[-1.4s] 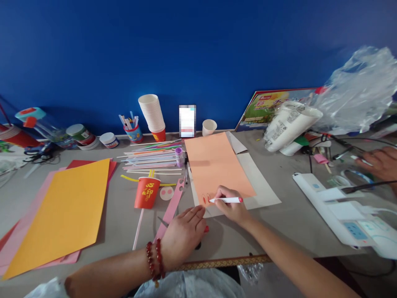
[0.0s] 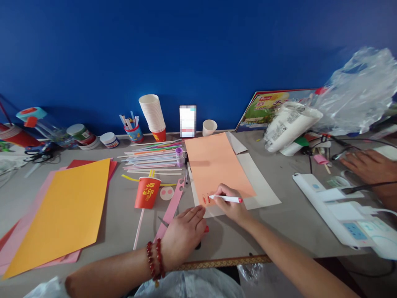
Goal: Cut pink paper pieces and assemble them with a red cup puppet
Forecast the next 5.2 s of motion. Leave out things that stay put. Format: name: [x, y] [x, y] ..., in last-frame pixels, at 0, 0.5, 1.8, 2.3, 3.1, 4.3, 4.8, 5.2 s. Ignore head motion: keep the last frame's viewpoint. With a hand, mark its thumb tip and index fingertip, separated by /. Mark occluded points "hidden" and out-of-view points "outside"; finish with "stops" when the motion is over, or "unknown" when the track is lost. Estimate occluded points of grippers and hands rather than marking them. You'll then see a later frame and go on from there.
white marker with red end: [228, 199] [228, 199] [251, 205] [238, 224] [222, 247] hidden [122, 143] [123, 144]
left hand: [206, 227]/[205, 224] [205, 227]/[205, 224] [206, 228]/[208, 227] [204, 232]/[205, 233] [207, 267]/[196, 261] unknown
right hand: [216, 195]/[220, 201] [216, 197]/[220, 201] [236, 203]/[236, 208] [222, 222]/[222, 227] [199, 244]/[201, 256] [211, 186]/[212, 192] stops

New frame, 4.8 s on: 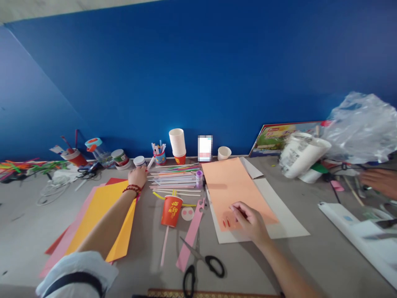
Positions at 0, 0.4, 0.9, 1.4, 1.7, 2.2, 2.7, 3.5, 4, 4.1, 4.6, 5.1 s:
peach paper sheet: [235, 191] [235, 191] [239, 198] stops
red cup puppet with straws: [172, 211] [172, 211] [172, 211] [172, 211] [170, 207] [167, 204] stops
right hand: [232, 207]/[233, 214] [232, 207]/[233, 213] [234, 217]/[238, 224] [233, 213]/[236, 219] [228, 187]/[227, 189] [209, 166]/[210, 167] [204, 161]/[212, 163] stops

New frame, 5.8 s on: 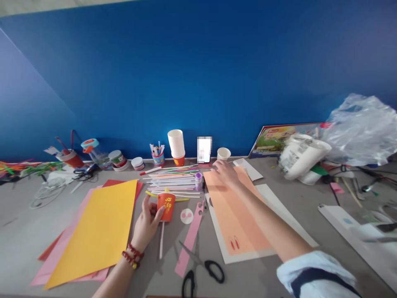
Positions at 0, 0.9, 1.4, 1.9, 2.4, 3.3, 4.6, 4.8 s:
red cup puppet with straws: [166, 207] [164, 207] [160, 206] [160, 205] [153, 207] stops
left hand: [161, 207]/[152, 195] [172, 218]/[173, 204] [184, 224]/[186, 214] [186, 222]/[191, 211] [188, 227]/[192, 217] [189, 231]/[194, 222] [183, 227]/[187, 218] [173, 227]/[177, 221]
right hand: [213, 168]/[213, 168] [225, 206]/[224, 206] [221, 218]/[218, 215] [207, 237]/[200, 226] [204, 241]/[196, 227] [202, 239]/[195, 226] [203, 234]/[196, 225] [203, 234]/[197, 226]

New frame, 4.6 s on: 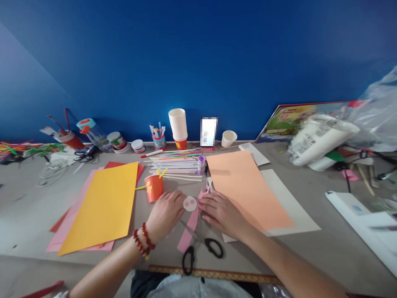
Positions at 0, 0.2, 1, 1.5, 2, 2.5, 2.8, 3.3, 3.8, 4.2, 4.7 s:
left hand: [184, 207]/[188, 199] [174, 208]/[178, 202] [186, 219]/[190, 217] [195, 225]/[199, 223] [194, 223]/[199, 223] stops
right hand: [204, 215]/[197, 206] [204, 214]/[198, 207] [204, 213]/[199, 209] [217, 169]/[217, 167] [207, 145]/[216, 146] [207, 145]/[215, 146] [209, 147]/[214, 146] [209, 142]/[215, 147] [210, 140]/[216, 147] [213, 147]/[215, 149] [212, 148]/[215, 151]

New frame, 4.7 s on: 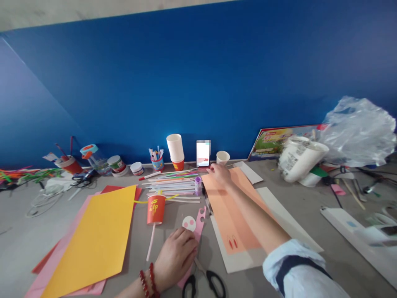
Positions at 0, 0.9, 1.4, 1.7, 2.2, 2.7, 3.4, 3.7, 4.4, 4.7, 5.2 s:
smartphone: [203, 153] [203, 153] [203, 153] [203, 153] [203, 153] [203, 153] [203, 154] [203, 154] [204, 152] [222, 156] [298, 248]
right hand: [208, 169]/[211, 171] [203, 166]/[211, 167] [202, 163]/[211, 165] [202, 161]/[211, 164] [203, 158]/[210, 164] [207, 164]/[210, 164] [202, 160]/[208, 158] [200, 160]/[212, 152] [197, 151]/[214, 138] [213, 157]/[235, 136] [277, 229]/[292, 206]

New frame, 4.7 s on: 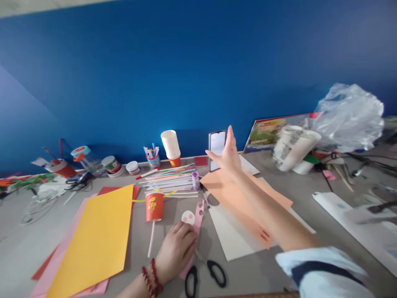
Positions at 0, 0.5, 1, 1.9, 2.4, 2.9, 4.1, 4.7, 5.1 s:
smartphone: [218, 150] [293, 233] [314, 250] [314, 250] [304, 247] [302, 245] [302, 243] stops
left hand: [194, 242]/[199, 241] [194, 240]/[199, 239] [194, 241]/[199, 239] [194, 242]/[199, 239] [194, 241]/[199, 239] [194, 241]/[199, 239] [194, 242]/[199, 239] [191, 241]/[197, 240] [175, 234]/[180, 230]
right hand: [209, 152]/[230, 129] [273, 217]/[287, 194] [321, 240]/[331, 232] [309, 277]/[333, 248] [293, 269]/[328, 247] [286, 268]/[293, 247] [288, 258]/[335, 246] [282, 262]/[285, 246] [227, 251]/[220, 245]

